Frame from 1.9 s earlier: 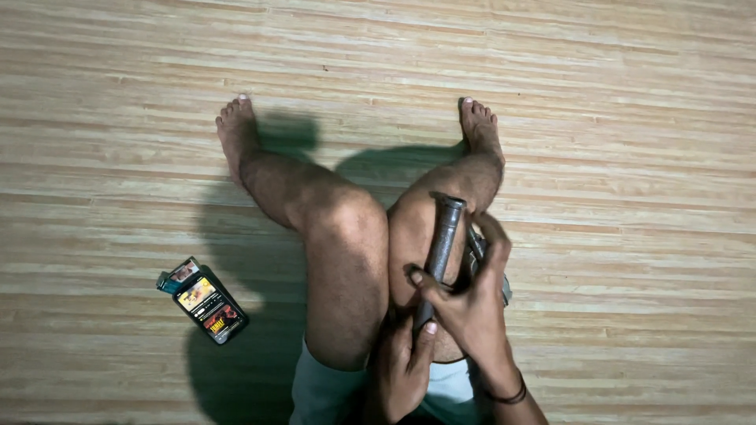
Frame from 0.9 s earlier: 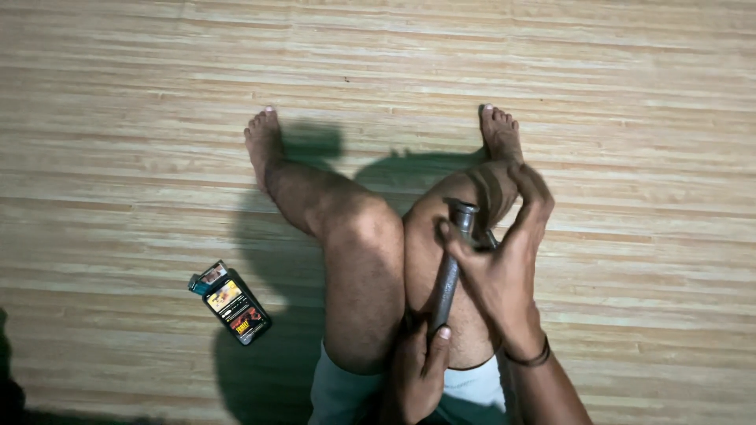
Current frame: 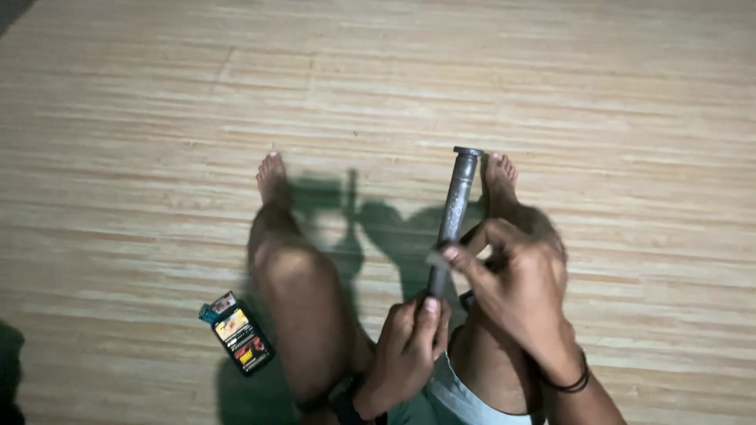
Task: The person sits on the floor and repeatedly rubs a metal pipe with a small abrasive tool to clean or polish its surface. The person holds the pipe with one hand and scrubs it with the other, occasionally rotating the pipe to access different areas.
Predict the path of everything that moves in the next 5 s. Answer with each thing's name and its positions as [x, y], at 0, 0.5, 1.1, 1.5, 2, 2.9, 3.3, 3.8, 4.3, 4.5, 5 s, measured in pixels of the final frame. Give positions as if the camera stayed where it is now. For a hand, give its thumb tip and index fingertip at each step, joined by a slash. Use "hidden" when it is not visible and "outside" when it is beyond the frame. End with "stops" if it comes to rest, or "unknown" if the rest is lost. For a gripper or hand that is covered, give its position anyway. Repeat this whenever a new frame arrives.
gray metal pipe with flanged end: [452, 223] [499, 185] [494, 191] [517, 217] [500, 259] [461, 285] [488, 302] [475, 298] [449, 288] [452, 292] [458, 292]
small piece of sandpaper: [442, 257] [482, 231] [543, 190] hidden hidden hidden hidden hidden [490, 246] [487, 249] [480, 247]
left hand: [435, 299]/[447, 331] [461, 263]/[452, 293] [465, 260]/[449, 261] [449, 247]/[457, 270] [462, 271]/[470, 233] [457, 307]/[473, 312] [476, 324]/[486, 342] [460, 344]/[480, 366] [442, 326]/[445, 368] [450, 335]/[461, 350] [458, 333]/[456, 336]
right hand: [447, 245]/[477, 262] [533, 199]/[525, 170] [516, 194]/[521, 177] [583, 192]/[571, 188] [583, 293]/[572, 290] [520, 345]/[518, 342] [505, 270]/[499, 274] [496, 261]/[492, 275] [515, 259]/[507, 276] [501, 261]/[492, 248] [472, 250]/[486, 243]

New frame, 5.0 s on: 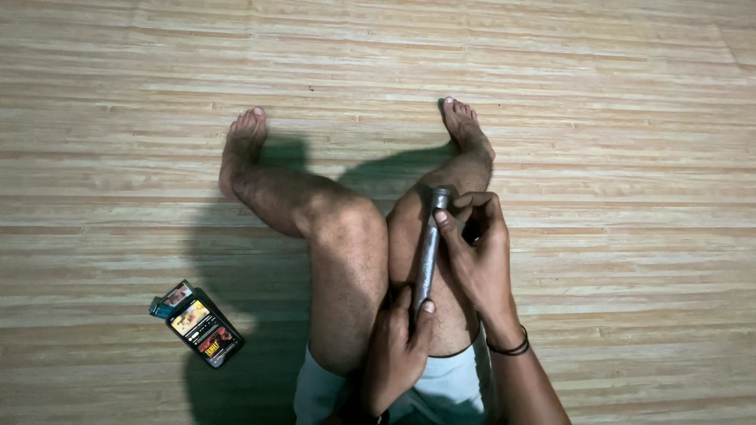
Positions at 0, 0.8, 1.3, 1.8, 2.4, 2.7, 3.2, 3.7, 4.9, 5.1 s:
small piece of sandpaper: [450, 210] [436, 260] [433, 240] [433, 218] [449, 230] [441, 276] hidden hidden [446, 251] [447, 271]
left hand: [431, 301]/[428, 303] [423, 302]/[415, 283] [418, 298]/[422, 287] [423, 303]/[427, 328] [418, 306]/[420, 294] stops
right hand: [441, 213]/[456, 205] [426, 247]/[441, 264] [421, 231]/[436, 244] [436, 215]/[454, 230] [434, 221]/[456, 244] [427, 256]/[449, 280] [430, 245]/[451, 267] [433, 229]/[454, 255] [428, 235]/[447, 249] [431, 249]/[451, 266]

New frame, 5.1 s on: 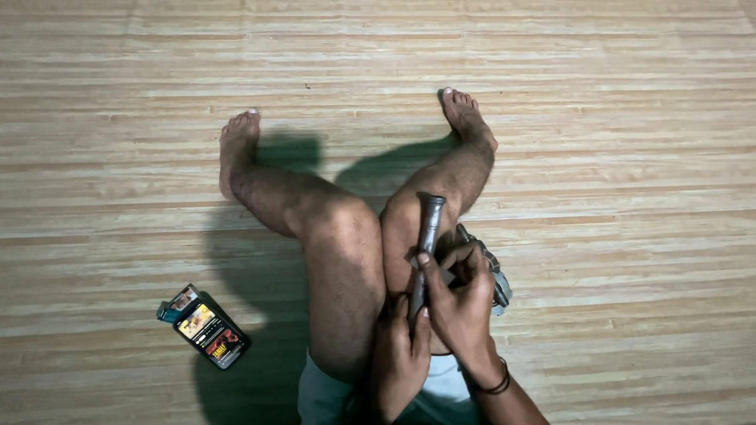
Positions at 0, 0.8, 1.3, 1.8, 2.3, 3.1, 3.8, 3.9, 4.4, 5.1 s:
small piece of sandpaper: [442, 273] [445, 253] [447, 243] [446, 238] [443, 242] [442, 249] [442, 269] [442, 272] stops
right hand: [426, 250]/[446, 267] [423, 235]/[443, 251] [423, 228]/[448, 239] [424, 222]/[449, 230] [423, 227]/[449, 235] [419, 235]/[443, 239] [422, 254]/[445, 261] [425, 256]/[447, 263] [424, 252]/[446, 264] [422, 259]/[445, 267]

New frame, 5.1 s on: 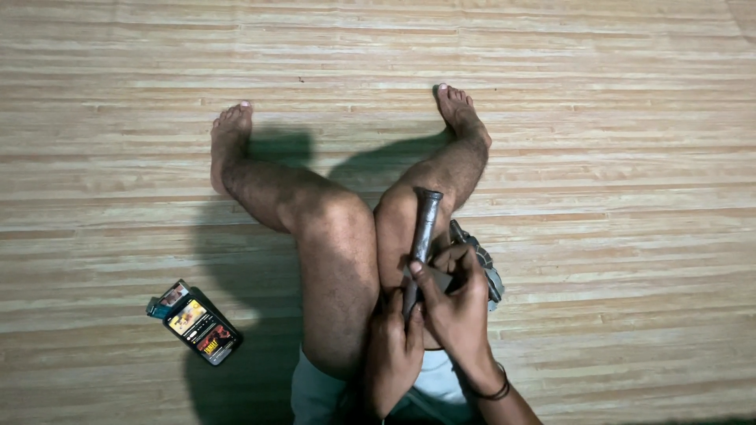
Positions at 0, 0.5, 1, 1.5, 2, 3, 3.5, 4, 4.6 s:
small piece of sandpaper: [436, 277] [436, 271] [438, 227] [455, 239] [465, 244] [474, 248] [475, 247] [482, 251] [461, 249]
left hand: [419, 304]/[415, 284] [420, 305]/[409, 287] [420, 303]/[411, 290] [417, 304]/[410, 291] [420, 304]/[420, 291] [421, 305]/[420, 288] [422, 306]/[424, 292] [423, 306]/[426, 297] [423, 306]/[423, 302]
right hand: [416, 259]/[440, 266] [418, 252]/[440, 263] [419, 210]/[439, 220] [458, 243]/[463, 251] [467, 246]/[477, 229] [461, 262]/[473, 266] [490, 249]/[482, 261] [501, 247]/[495, 267] [461, 253]/[457, 256]

